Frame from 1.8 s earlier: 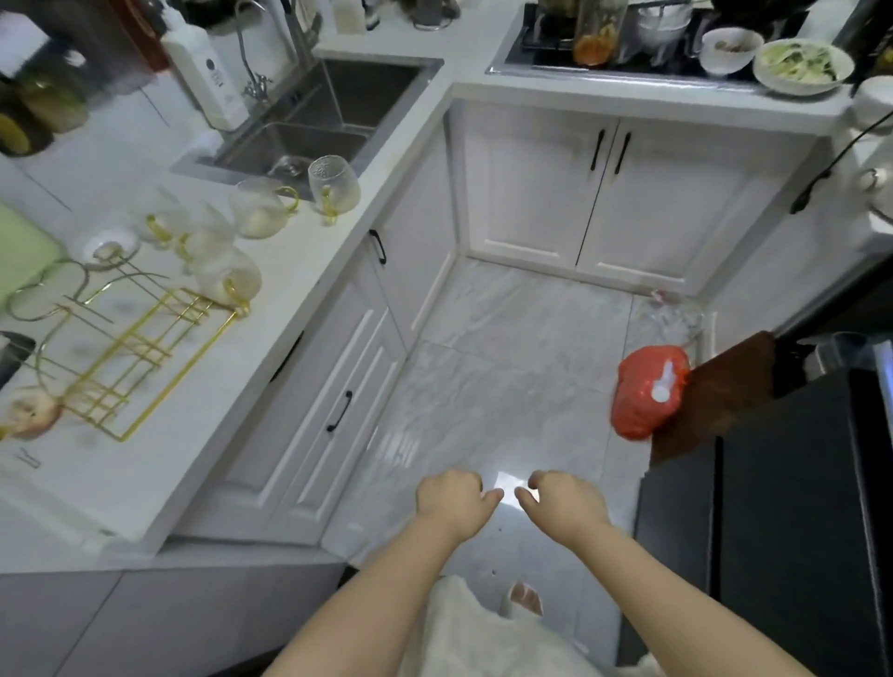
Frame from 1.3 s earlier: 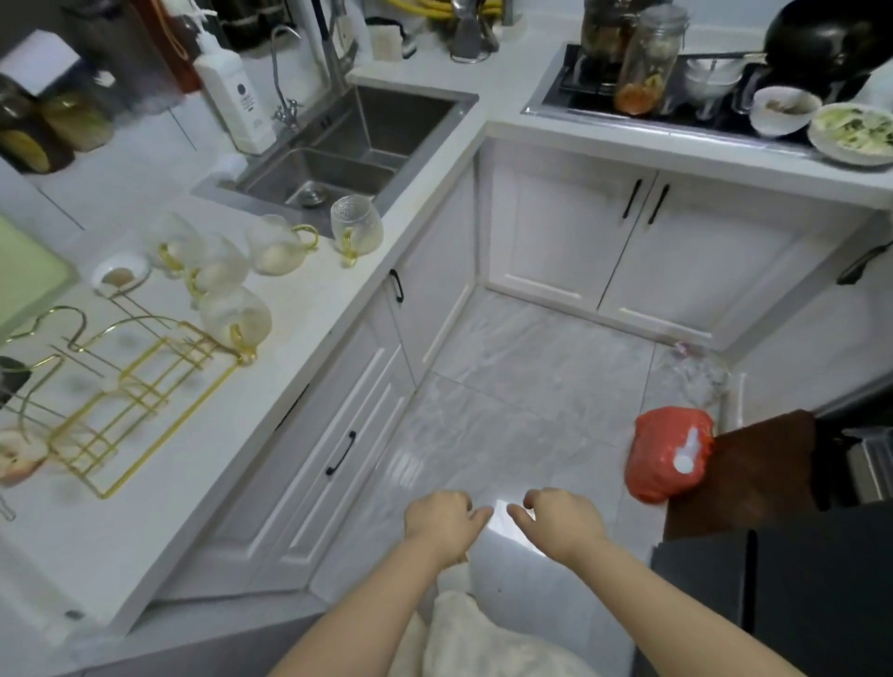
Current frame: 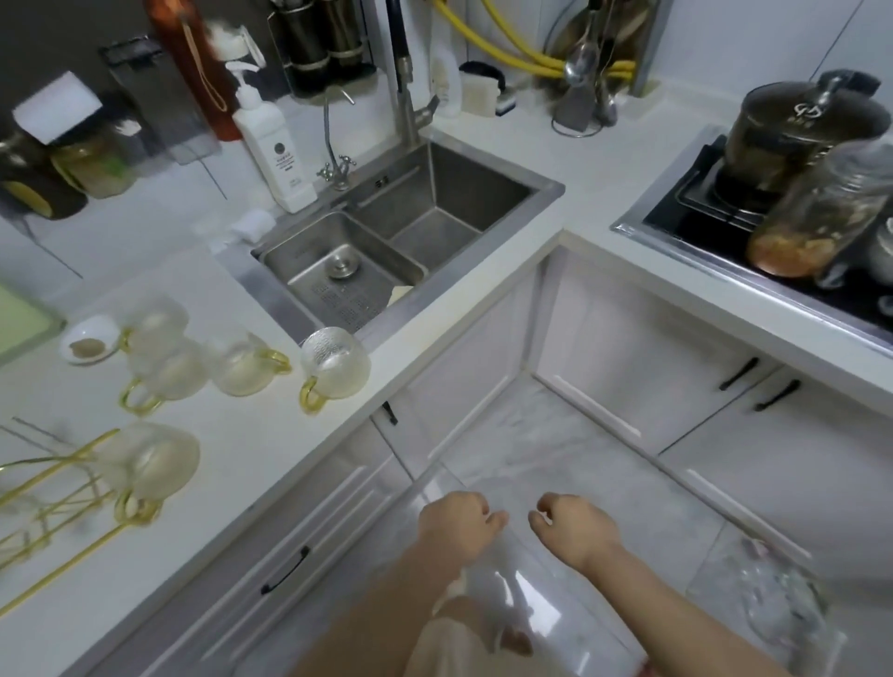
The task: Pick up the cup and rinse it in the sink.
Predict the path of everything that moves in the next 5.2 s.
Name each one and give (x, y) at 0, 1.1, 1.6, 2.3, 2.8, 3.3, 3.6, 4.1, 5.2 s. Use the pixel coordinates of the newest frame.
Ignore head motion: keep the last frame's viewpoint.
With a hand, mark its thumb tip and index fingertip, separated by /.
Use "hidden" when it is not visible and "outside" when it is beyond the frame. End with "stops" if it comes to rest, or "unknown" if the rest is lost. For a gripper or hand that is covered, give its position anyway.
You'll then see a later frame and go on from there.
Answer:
textured glass cup with gold handle: (335, 363) (335, 363) (335, 363) (335, 363) (335, 363) (335, 363) (336, 360) (363, 268) (453, 164)
left hand: (501, 509)/(483, 522) (552, 325)/(541, 339) (544, 248)/(537, 268) (451, 219)/(449, 226) (398, 247)/(388, 252) (357, 327)/(297, 358) (355, 355)/(299, 379) (379, 270)/(336, 273) (421, 156)/(417, 167)
right hand: (535, 503)/(540, 504) (581, 317)/(586, 327) (552, 244)/(552, 255) (465, 214)/(469, 222) (411, 244)/(397, 245) (375, 323)/(336, 314) (364, 355)/(308, 333) (391, 276)/(346, 249) (447, 127)/(465, 153)

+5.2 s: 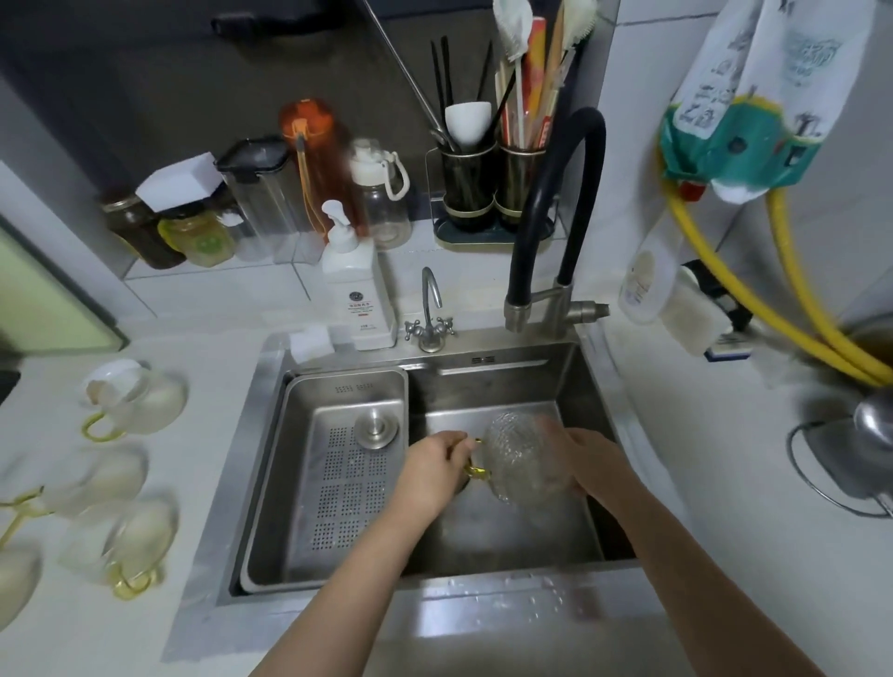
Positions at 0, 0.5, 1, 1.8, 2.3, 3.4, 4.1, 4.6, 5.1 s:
textured glass cup with gold handle: (525, 458) (518, 440) (516, 378) (518, 355) (497, 373) (525, 382) (526, 370) (503, 392) (493, 382)
left hand: (469, 435)/(467, 433) (469, 416)/(469, 412) (485, 386)/(485, 388) (491, 372)/(488, 373) (468, 386)/(468, 387) (495, 386)/(496, 359) (499, 376)/(499, 349) (509, 390)/(476, 334) (491, 354)/(485, 361)
right hand: (540, 414)/(548, 462) (530, 399)/(536, 419) (550, 368)/(538, 350) (613, 313)/(605, 323) (551, 367)/(557, 329) (507, 397)/(529, 343) (503, 385)/(523, 334) (504, 362)/(498, 376) (493, 368)/(507, 347)

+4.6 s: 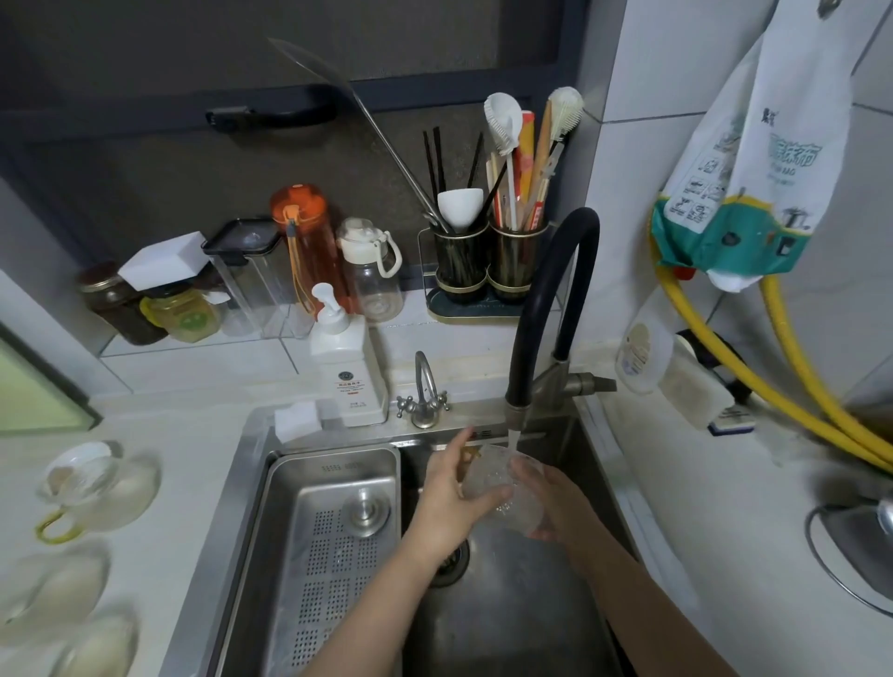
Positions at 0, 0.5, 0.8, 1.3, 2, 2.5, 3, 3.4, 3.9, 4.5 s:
textured glass cup with gold handle: (505, 489) (494, 478) (499, 470) (529, 471) (491, 465) (502, 466) (505, 468) stops
left hand: (511, 491)/(474, 425) (491, 450)/(484, 454) (509, 454)/(478, 431) (517, 441)/(504, 434) (487, 445)/(464, 427) (499, 442)/(480, 429) (505, 448)/(484, 433) (500, 449)/(480, 439) (497, 451)/(479, 435) (503, 452)/(489, 441)
right hand: (505, 459)/(498, 470) (495, 470)/(508, 438) (500, 441)/(498, 433) (515, 466)/(537, 447) (490, 482)/(486, 484) (477, 520)/(464, 481) (500, 495)/(496, 484) (485, 496)/(479, 469) (468, 516)/(460, 476) (484, 510)/(468, 472)

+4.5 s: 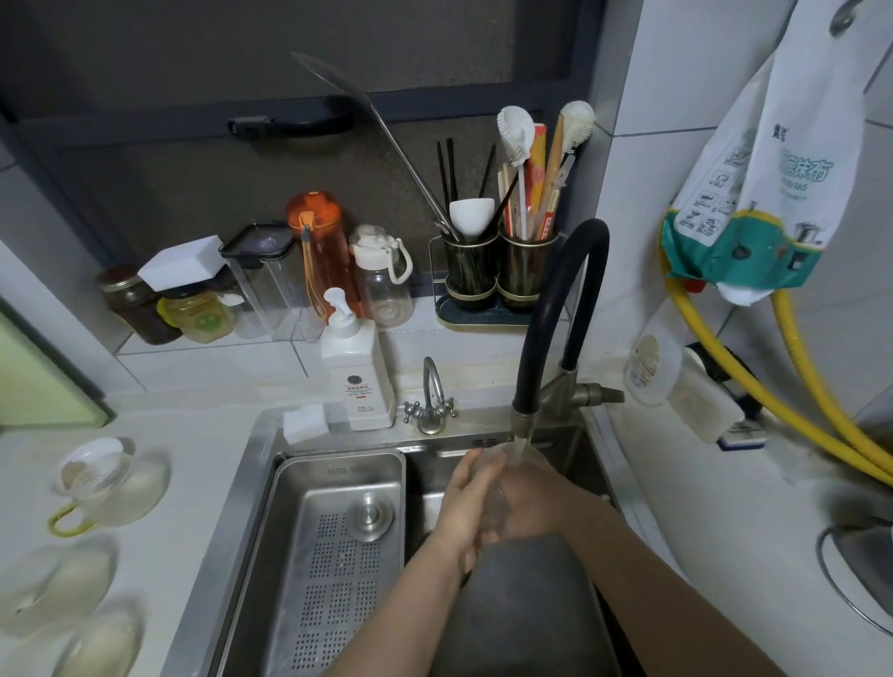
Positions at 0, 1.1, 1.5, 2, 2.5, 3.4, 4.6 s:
textured glass cup with gold handle: (512, 479) (514, 478) (513, 479) (517, 476) (516, 483) (502, 476) (506, 499)
left hand: (509, 460)/(494, 449) (522, 435)/(517, 429) (509, 435)/(511, 433) (498, 448)/(490, 438) (493, 477)/(485, 489) (479, 468)/(474, 478) (480, 452)/(471, 461)
right hand: (488, 518)/(473, 479) (520, 453)/(510, 463) (517, 467)/(502, 462) (505, 465)/(500, 481) (496, 465)/(498, 485) (492, 486)/(508, 510) (515, 482)/(535, 448)

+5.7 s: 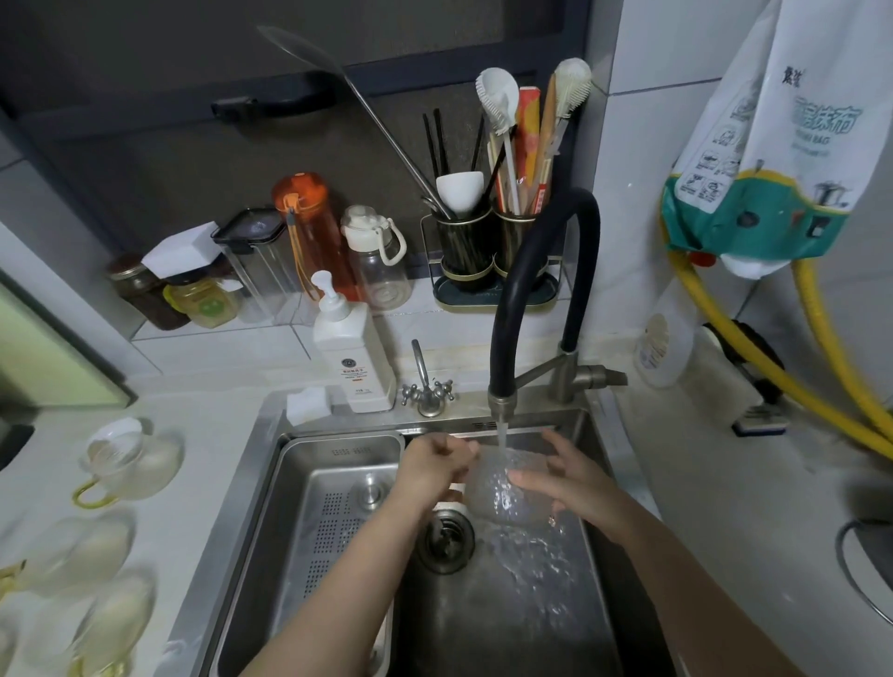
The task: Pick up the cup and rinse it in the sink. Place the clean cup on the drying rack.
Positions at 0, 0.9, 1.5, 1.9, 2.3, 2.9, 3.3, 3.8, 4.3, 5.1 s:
textured glass cup with gold handle: (508, 486) (516, 458) (498, 495) (478, 559) (467, 561) (437, 592) (338, 605) outside outside outside
left hand: (479, 441)/(472, 453) (489, 465)/(475, 463) (456, 481)/(449, 484) (459, 570)/(459, 517) (422, 549)/(437, 531) (420, 613)/(407, 544) (305, 655)/(284, 585) outside outside outside
right hand: (506, 476)/(536, 423) (567, 413)/(601, 382) (496, 529)/(517, 464) (478, 536)/(478, 533) (445, 570)/(467, 543) (419, 610)/(433, 608) (316, 662)/(344, 600) outside outside outside

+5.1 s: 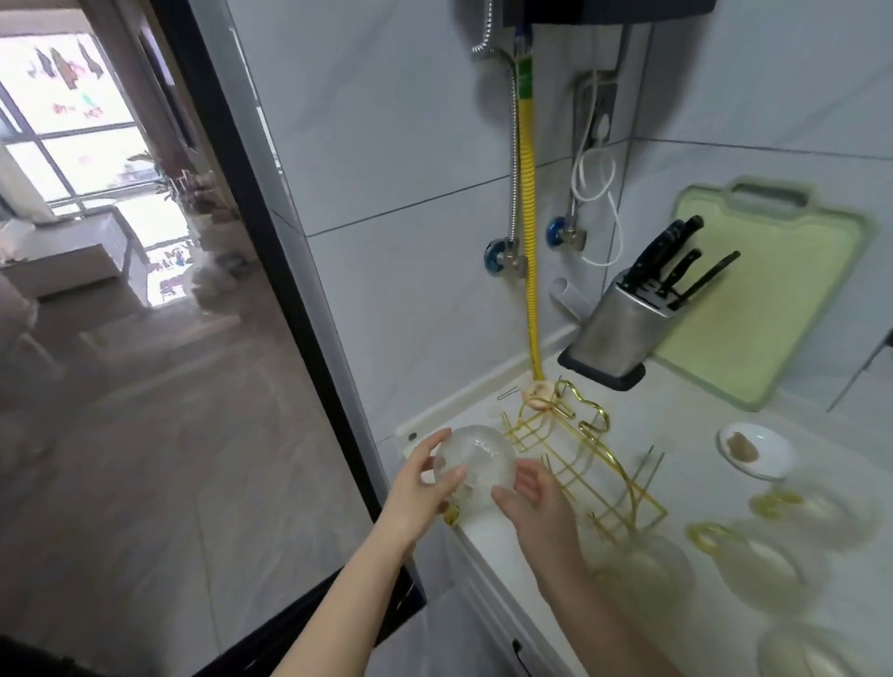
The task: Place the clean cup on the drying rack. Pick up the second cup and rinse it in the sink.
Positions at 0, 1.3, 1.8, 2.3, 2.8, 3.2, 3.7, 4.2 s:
textured glass cup with gold handle: (473, 466) (491, 437) (491, 427) (491, 430) (491, 430) (491, 430) (491, 430) hidden
textured glass cup with gold handle: (645, 575) (645, 575) (645, 575) (645, 575) (646, 576) (648, 583) outside hidden
left hand: (467, 465)/(452, 427) (482, 434)/(482, 404) (476, 419)/(476, 393) (562, 506)/(561, 464) (610, 587)/(604, 542) (607, 558)/(611, 555) (789, 663)/(817, 655) unknown
right hand: (491, 490)/(505, 461) (489, 456)/(504, 425) (494, 472)/(520, 454) (592, 551)/(618, 524) (652, 619)/(711, 579) (621, 599)/(688, 557) outside unknown

